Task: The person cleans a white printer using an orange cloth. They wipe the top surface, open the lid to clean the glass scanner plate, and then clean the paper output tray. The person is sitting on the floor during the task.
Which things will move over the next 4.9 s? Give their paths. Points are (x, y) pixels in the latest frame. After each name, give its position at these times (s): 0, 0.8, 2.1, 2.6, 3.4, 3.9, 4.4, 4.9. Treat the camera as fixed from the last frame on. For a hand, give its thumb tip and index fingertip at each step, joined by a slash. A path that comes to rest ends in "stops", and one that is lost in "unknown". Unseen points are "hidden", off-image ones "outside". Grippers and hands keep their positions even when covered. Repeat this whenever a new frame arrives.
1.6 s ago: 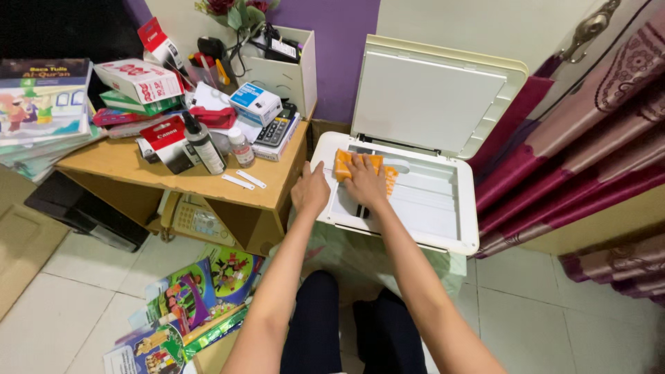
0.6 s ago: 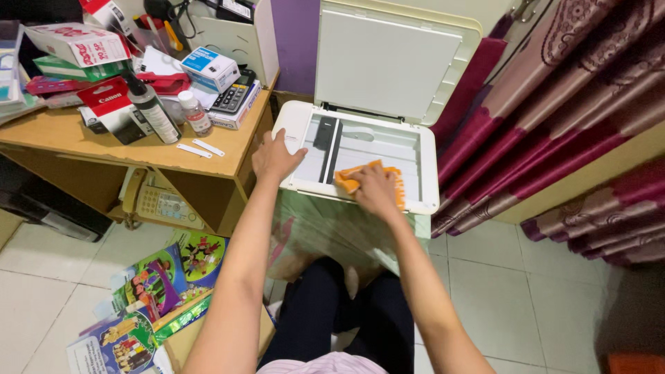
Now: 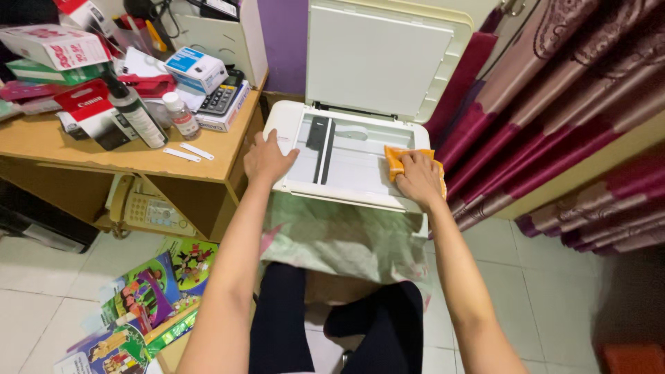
orange cloth: (415, 168) (343, 127) (338, 166) (329, 130) (342, 125) (340, 126) (341, 126) (337, 157)
left hand: (296, 153)/(271, 130) (296, 151)/(271, 129) (283, 146)/(269, 134) (281, 149)/(269, 140) (283, 146)/(268, 133) (283, 146)/(267, 132) (282, 146)/(266, 132) (273, 145)/(269, 133)
right hand: (400, 177)/(400, 158) (310, 130)/(320, 112) (312, 177)/(316, 154) (302, 132)/(305, 115) (317, 122)/(308, 118) (315, 119)/(307, 113) (314, 118)/(306, 114) (307, 159)/(298, 148)

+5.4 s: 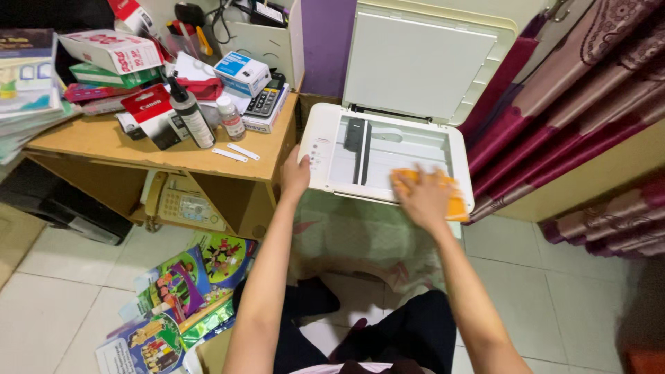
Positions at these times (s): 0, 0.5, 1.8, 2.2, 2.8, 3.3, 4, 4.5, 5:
orange cloth: (428, 193) (367, 180) (436, 208) (359, 198) (476, 225) (466, 177) (463, 169) (460, 142) (401, 136)
left hand: (307, 155)/(300, 144) (298, 157)/(299, 146) (294, 158)/(296, 148) (294, 158)/(295, 150) (399, 188)/(384, 167) (401, 189)/(384, 165) (400, 187)/(382, 163) (397, 186)/(380, 160) (331, 161)/(303, 140)
right hand: (397, 189)/(401, 174) (336, 179)/(340, 161) (409, 197)/(407, 187) (327, 198)/(333, 177) (449, 209)/(455, 196) (442, 162)/(445, 149) (442, 160)/(448, 146) (444, 127)/(460, 119) (379, 114)/(386, 108)

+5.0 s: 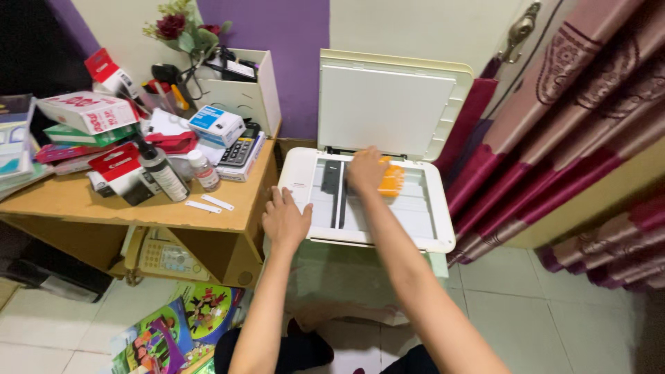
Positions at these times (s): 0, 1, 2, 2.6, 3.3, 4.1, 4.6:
orange cloth: (381, 177) (348, 165) (300, 246) (308, 215) (301, 201) (295, 167) (299, 159)
left hand: (310, 207)/(283, 188) (303, 206)/(283, 187) (252, 225)/(250, 212) (300, 207)/(286, 191) (301, 184)/(304, 152) (321, 171)/(317, 150) (316, 142)/(312, 148)
right hand: (358, 157)/(365, 151) (322, 163)/(321, 153) (309, 230)/(293, 223) (323, 212)/(329, 190) (310, 203)/(312, 182) (324, 212)/(326, 192) (327, 213)/(329, 192)

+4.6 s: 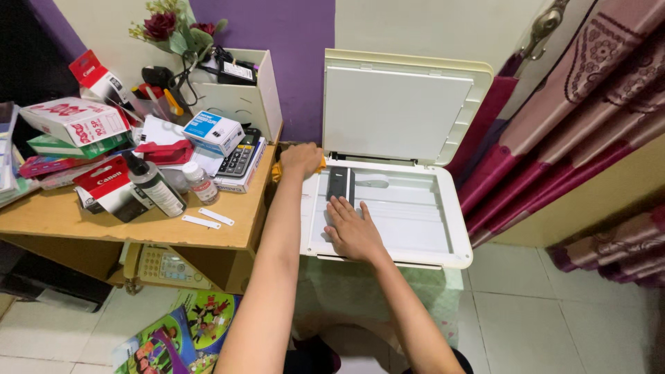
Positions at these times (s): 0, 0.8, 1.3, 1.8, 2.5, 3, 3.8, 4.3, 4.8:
orange cloth: (298, 166) (289, 205) (287, 215) (295, 170) (297, 172) (287, 234) (280, 238) (392, 246) (417, 241)
left hand: (316, 148)/(311, 153) (302, 208)/(291, 189) (304, 219)/(300, 197) (316, 170)/(308, 148) (317, 175)/(312, 156) (310, 241)/(302, 217) (286, 251)/(282, 227) (367, 258)/(374, 231) (297, 221)/(286, 205)
right hand: (329, 228)/(331, 204) (328, 227)/(330, 203) (328, 226)/(330, 202) (330, 226)/(332, 201) (329, 227)/(331, 203) (335, 224)/(333, 205) (350, 226)/(347, 215) (387, 244)/(407, 210) (387, 250)/(406, 226)

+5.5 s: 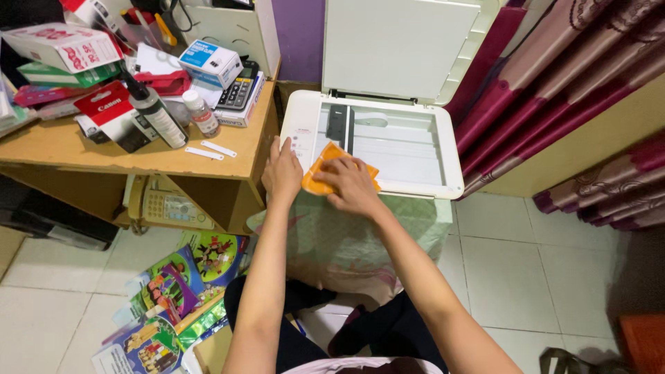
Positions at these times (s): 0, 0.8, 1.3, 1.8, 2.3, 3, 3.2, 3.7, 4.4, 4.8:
orange cloth: (337, 172) (348, 169) (346, 149) (349, 150) (341, 153) (339, 155) (340, 151) (342, 153) (344, 132) (346, 104)
right hand: (331, 196)/(317, 177) (331, 178)/(317, 170) (317, 157)/(315, 157) (322, 163)/(320, 164) (318, 165)/(310, 158) (318, 166)/(309, 157) (316, 157)/(308, 149) (316, 163)/(310, 157) (323, 134)/(318, 130) (324, 103)/(322, 89)

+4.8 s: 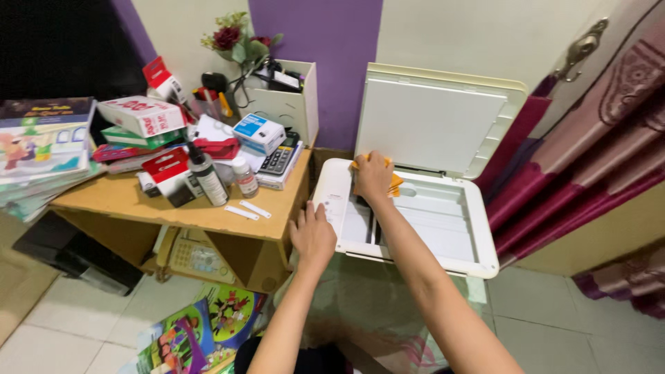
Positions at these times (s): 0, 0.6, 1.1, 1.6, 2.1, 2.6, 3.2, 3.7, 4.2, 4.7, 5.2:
orange cloth: (379, 177) (439, 192) (477, 230) (419, 253) (409, 257) (478, 236) (479, 180) (487, 157) (478, 152) (457, 89) (397, 81)
left hand: (324, 222)/(319, 206) (394, 242)/(372, 217) (390, 244)/(371, 218) (359, 230)/(362, 217) (345, 237)/(337, 224) (361, 216)/(344, 196) (383, 210)/(369, 191) stops
right hand: (358, 175)/(358, 162) (414, 191)/(422, 174) (456, 228)/(464, 208) (395, 260)/(402, 238) (386, 266)/(391, 242) (462, 231)/(468, 213) (474, 181)/(484, 168) (487, 157)/(496, 149) (478, 149)/(490, 141) (443, 91)/(460, 67) (385, 84)/(378, 66)

